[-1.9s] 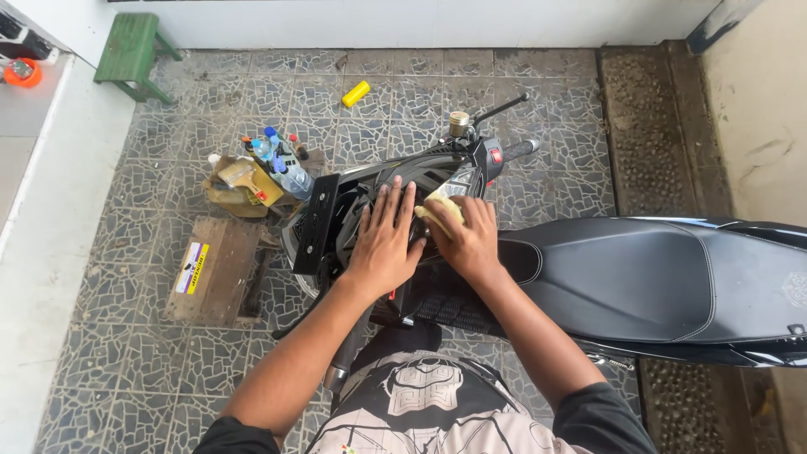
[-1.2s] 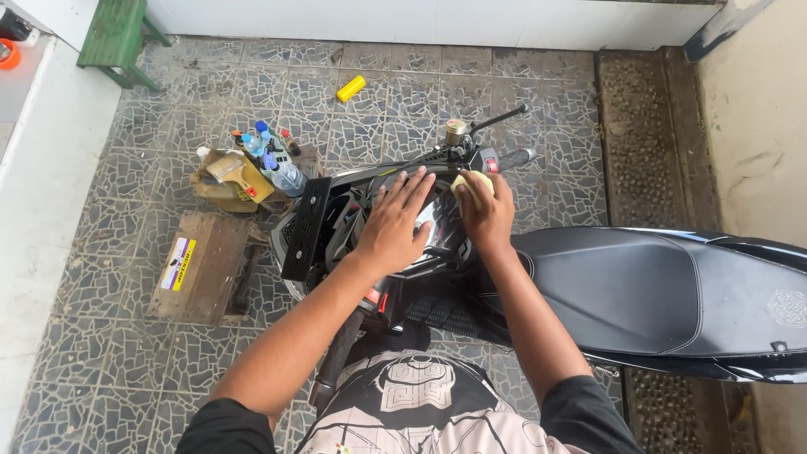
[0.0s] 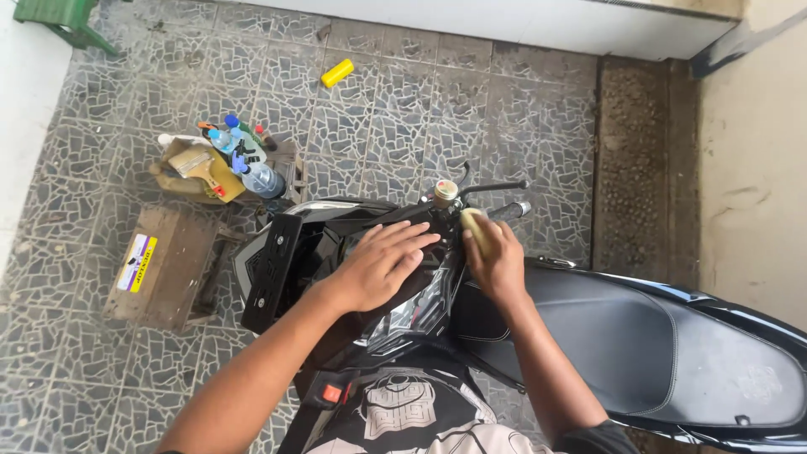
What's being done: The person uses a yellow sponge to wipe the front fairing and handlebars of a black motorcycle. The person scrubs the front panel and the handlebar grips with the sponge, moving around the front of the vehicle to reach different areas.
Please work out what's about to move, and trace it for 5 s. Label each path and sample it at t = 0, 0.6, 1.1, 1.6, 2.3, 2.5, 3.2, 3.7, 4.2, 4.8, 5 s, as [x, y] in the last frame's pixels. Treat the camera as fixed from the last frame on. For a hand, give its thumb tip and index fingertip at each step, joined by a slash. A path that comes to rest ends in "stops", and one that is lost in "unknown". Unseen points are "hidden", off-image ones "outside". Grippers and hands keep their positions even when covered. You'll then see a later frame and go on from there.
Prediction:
yellow sponge: [475, 231] [454, 241] [454, 246] [424, 315] [389, 393] [396, 417] [435, 440] outside [450, 438] [428, 373] [405, 326]
black motorcycle handlebar with cowl: [393, 293] [393, 293] [393, 293] [373, 293] [396, 321] [396, 318] [398, 315] [392, 349] [403, 359] [400, 356] [406, 365]
left hand: [420, 253]/[437, 239] [411, 244]/[421, 238] [381, 255]/[389, 244] [337, 368]/[325, 316] [356, 439]/[338, 399] outside/[358, 430] outside/[385, 424] [383, 436]/[373, 383] [351, 364]/[345, 326] [356, 321]/[340, 281] [365, 337]/[341, 295]
right hand: [465, 234]/[471, 216] [448, 245]/[448, 227] [451, 246]/[455, 224] [413, 317]/[420, 286] [376, 394]/[380, 370] [379, 420]/[388, 391] outside/[449, 418] outside/[480, 425] [429, 422]/[460, 404] [404, 372]/[427, 333] [383, 334]/[385, 303]

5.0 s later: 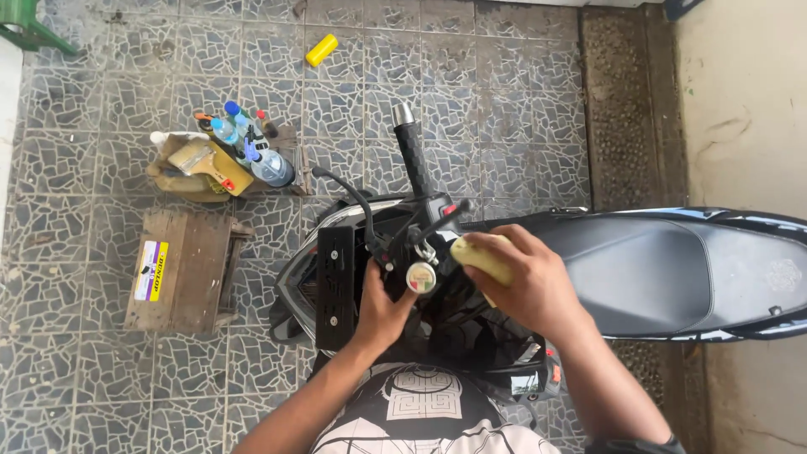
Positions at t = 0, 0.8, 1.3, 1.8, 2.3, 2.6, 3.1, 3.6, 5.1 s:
yellow sponge: [484, 257] [456, 224] [459, 208] [447, 161] [434, 138] [419, 131] [426, 129] [429, 124] [438, 137]
left hand: [429, 282]/[393, 249] [431, 239]/[432, 189] [431, 212]/[444, 172] [420, 188]/[404, 145] [408, 156]/[390, 121] [393, 126]/[402, 116] [396, 124]/[403, 116] [398, 124]/[403, 118] [404, 128]/[398, 116]
right hand: [462, 269]/[462, 238] [443, 242]/[435, 221] [450, 214]/[447, 193] [439, 169]/[435, 152] [422, 146]/[419, 128] [409, 141]/[403, 125] [419, 135]/[413, 121] [421, 125]/[421, 108] [424, 131]/[423, 120]

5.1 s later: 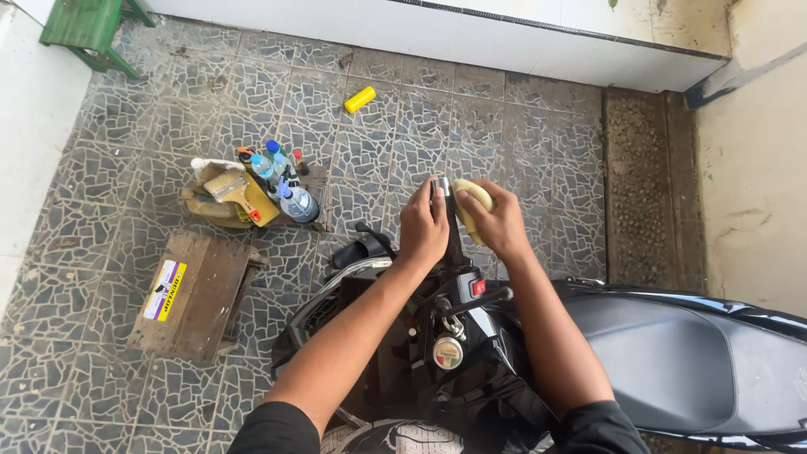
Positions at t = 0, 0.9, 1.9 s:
yellow sponge: [470, 202] [466, 205] [444, 174]
left hand: [439, 189]/[434, 176] [439, 192]/[432, 175] [454, 207]/[433, 177]
right hand: [458, 194]/[458, 183] [454, 191]/[448, 181] [443, 183]/[434, 172]

